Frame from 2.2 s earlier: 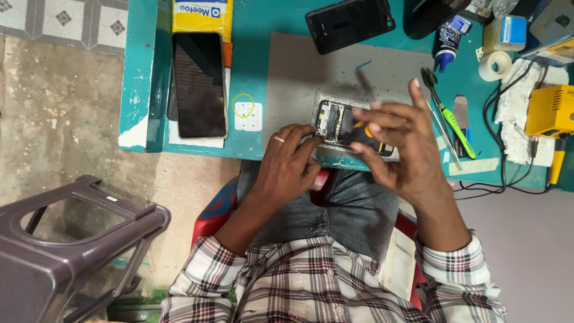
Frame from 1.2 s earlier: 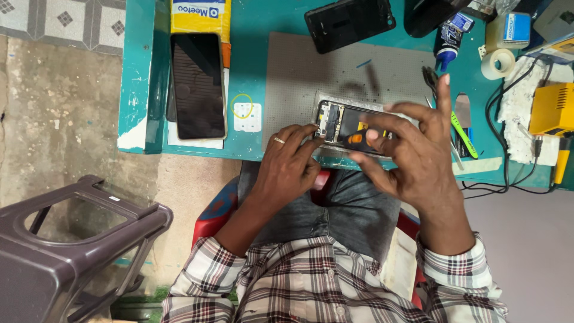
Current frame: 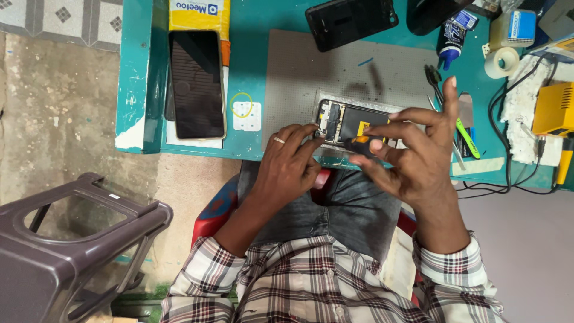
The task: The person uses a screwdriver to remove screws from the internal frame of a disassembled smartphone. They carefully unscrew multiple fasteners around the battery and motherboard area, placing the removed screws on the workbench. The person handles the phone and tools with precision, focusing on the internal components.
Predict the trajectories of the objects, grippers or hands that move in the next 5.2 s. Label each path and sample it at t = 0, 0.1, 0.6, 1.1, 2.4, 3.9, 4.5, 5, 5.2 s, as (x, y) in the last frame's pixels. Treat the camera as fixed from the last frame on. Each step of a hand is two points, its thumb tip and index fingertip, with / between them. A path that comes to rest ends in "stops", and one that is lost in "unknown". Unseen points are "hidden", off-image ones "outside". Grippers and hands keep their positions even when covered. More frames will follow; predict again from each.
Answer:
black and orange screwdriver: (361, 144) (362, 140) (365, 147) (357, 140) (434, 163) (384, 145) (366, 149) (358, 146) (358, 144)
left hand: (309, 160)/(318, 138) (310, 160)/(316, 142) (310, 161)/(319, 139) (311, 160)/(320, 139) (317, 160)/(331, 139) (328, 142)/(319, 136) stops
right hand: (346, 157)/(378, 147) (362, 148)/(378, 147) (354, 155)/(390, 152) (354, 151)/(369, 134) (458, 166)/(481, 162) (361, 153)/(412, 146) (353, 158)/(382, 147) (354, 155)/(377, 148) (351, 157)/(376, 151)

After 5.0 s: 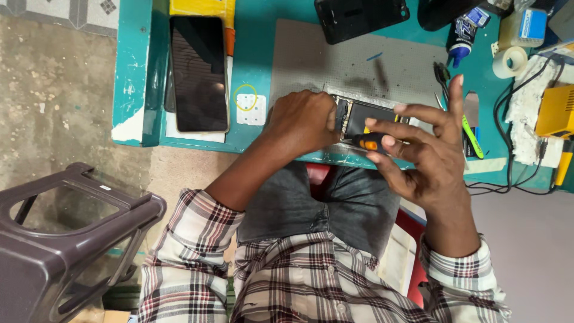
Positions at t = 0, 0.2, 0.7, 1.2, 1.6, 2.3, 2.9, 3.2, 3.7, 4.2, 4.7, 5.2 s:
black and orange screwdriver: (370, 142) (370, 140) (372, 144) (376, 134) (382, 127) (391, 124) (417, 119) (437, 129) (458, 148) stops
left hand: (334, 139)/(325, 130) (333, 138)/(324, 131) (336, 138)/(326, 132) (331, 139)/(325, 132) (336, 139)/(326, 130) (336, 136)/(327, 128) (338, 134)/(338, 126) (332, 140)/(340, 133) (342, 144)/(339, 141) (335, 138)/(341, 133) (356, 75)/(356, 73) (344, 66)/(354, 69)
right hand: (364, 151)/(390, 145) (361, 153)/(388, 147) (364, 154)/(388, 151) (386, 135)/(395, 135) (383, 142)/(393, 125) (392, 135)/(416, 111) (418, 129)/(479, 108) (441, 139)/(502, 124) (471, 155)/(522, 149) (471, 156)/(520, 149) (475, 156)/(523, 148) (474, 152)/(520, 143)

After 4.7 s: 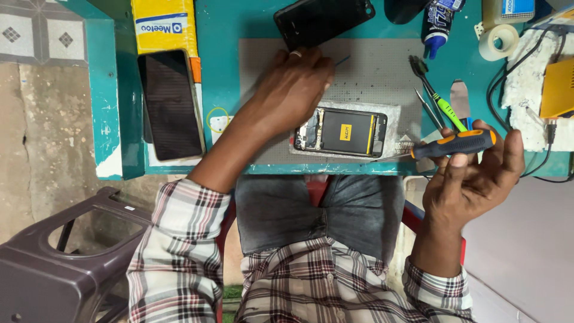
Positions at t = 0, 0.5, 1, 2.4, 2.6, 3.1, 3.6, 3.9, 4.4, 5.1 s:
black and orange screwdriver: (444, 146) (442, 144) (460, 130) (352, 117) (351, 117) (346, 119) (329, 111) (317, 108) (327, 114) (332, 101)
left hand: (321, 84)/(322, 81) (308, 76)/(320, 76) (301, 113)/(299, 97) (300, 154)/(308, 134) (300, 155)/(308, 134) (299, 154)/(308, 134) (302, 156)/(304, 137) stops
right hand: (459, 153)/(514, 139) (458, 149)/(510, 135) (485, 139)/(512, 124) (343, 128)/(380, 109) (343, 128)/(379, 110) (337, 130)/(370, 113) (334, 114)/(343, 106) (323, 110)/(325, 93) (316, 112)/(327, 94) (342, 109)/(343, 84)

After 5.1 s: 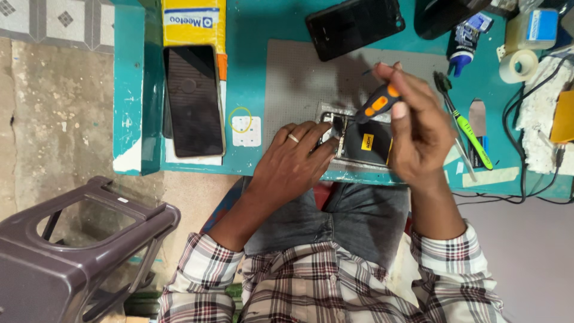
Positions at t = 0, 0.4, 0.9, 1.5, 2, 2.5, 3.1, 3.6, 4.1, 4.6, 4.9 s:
black and orange screwdriver: (376, 105) (377, 120) (384, 111) (415, 109) (348, 131) (336, 135) (385, 137) (388, 139) (438, 119) (442, 134) (441, 137)
left hand: (329, 156)/(333, 138) (329, 158)/(330, 141) (326, 158)/(334, 138) (326, 158)/(335, 140) (328, 156)/(331, 142) (325, 157)/(325, 147) (331, 150)/(333, 130) (358, 145)/(359, 143) (342, 143)/(344, 143) (338, 149)/(342, 148) (340, 150)/(343, 149)
right hand: (385, 114)/(390, 89) (373, 118)/(393, 97) (393, 115)/(412, 84) (398, 118)/(439, 82) (352, 141)/(353, 97) (350, 139)/(339, 107) (369, 143)/(388, 111) (371, 145)/(390, 113) (431, 129)/(488, 98) (439, 141)/(506, 125) (435, 145)/(488, 123)

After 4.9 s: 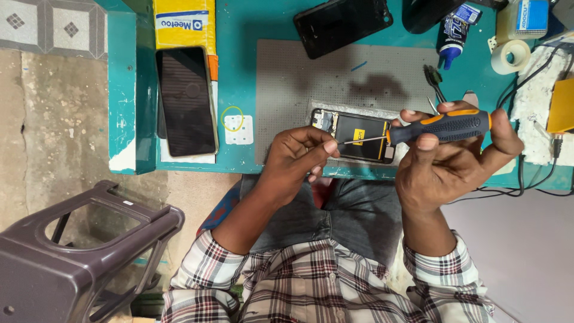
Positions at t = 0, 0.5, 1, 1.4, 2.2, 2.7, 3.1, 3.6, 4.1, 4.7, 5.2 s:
black and orange screwdriver: (429, 129) (418, 115) (388, 130) (361, 149) (354, 148) (352, 149) (356, 145) (356, 142) (352, 146) (350, 157) (350, 156)
left hand: (331, 145)/(334, 145) (334, 148)/(335, 142) (334, 154)/(331, 145) (319, 163)/(328, 145) (316, 166)/(327, 144) (315, 166)/(326, 146) (318, 157)/(320, 137) stops
right hand: (423, 137)/(476, 113) (409, 118)/(477, 95) (369, 145)/(429, 112) (343, 156)/(381, 143) (339, 156)/(370, 142) (338, 156)/(367, 141) (345, 165)/(360, 141) (342, 161)/(366, 139) (338, 164)/(361, 145) (332, 175)/(352, 148) (335, 171)/(357, 153)

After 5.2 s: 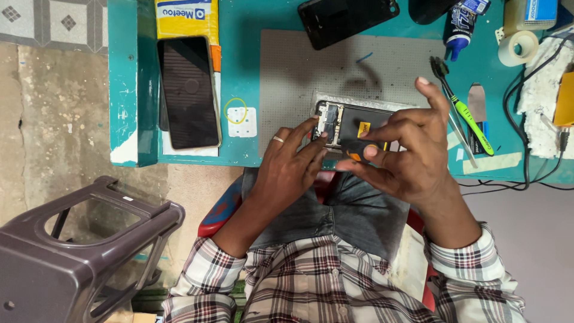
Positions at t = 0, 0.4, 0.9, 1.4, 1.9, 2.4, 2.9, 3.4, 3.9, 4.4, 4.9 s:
black and orange screwdriver: (357, 152) (357, 145) (356, 143) (359, 144) (356, 149) (364, 151) (363, 142) (361, 143) (362, 139) (464, 146) (448, 145)
left hand: (322, 155)/(324, 136) (321, 155)/(324, 137) (323, 154)/(325, 135) (324, 155)/(323, 141) (324, 156)/(325, 136) (325, 155)/(324, 137) (325, 157)/(324, 138) (324, 157)/(324, 139) (324, 157)/(325, 138) (318, 166)/(331, 143) (322, 155)/(334, 129)
right hand: (341, 167)/(365, 148) (346, 165)/(369, 143) (347, 159)/(363, 138) (351, 161)/(373, 148) (345, 165)/(363, 146) (349, 166)/(377, 153) (357, 149)/(380, 142) (349, 158)/(366, 137) (368, 146)/(388, 132) (492, 154)/(514, 151) (476, 153)/(501, 148)

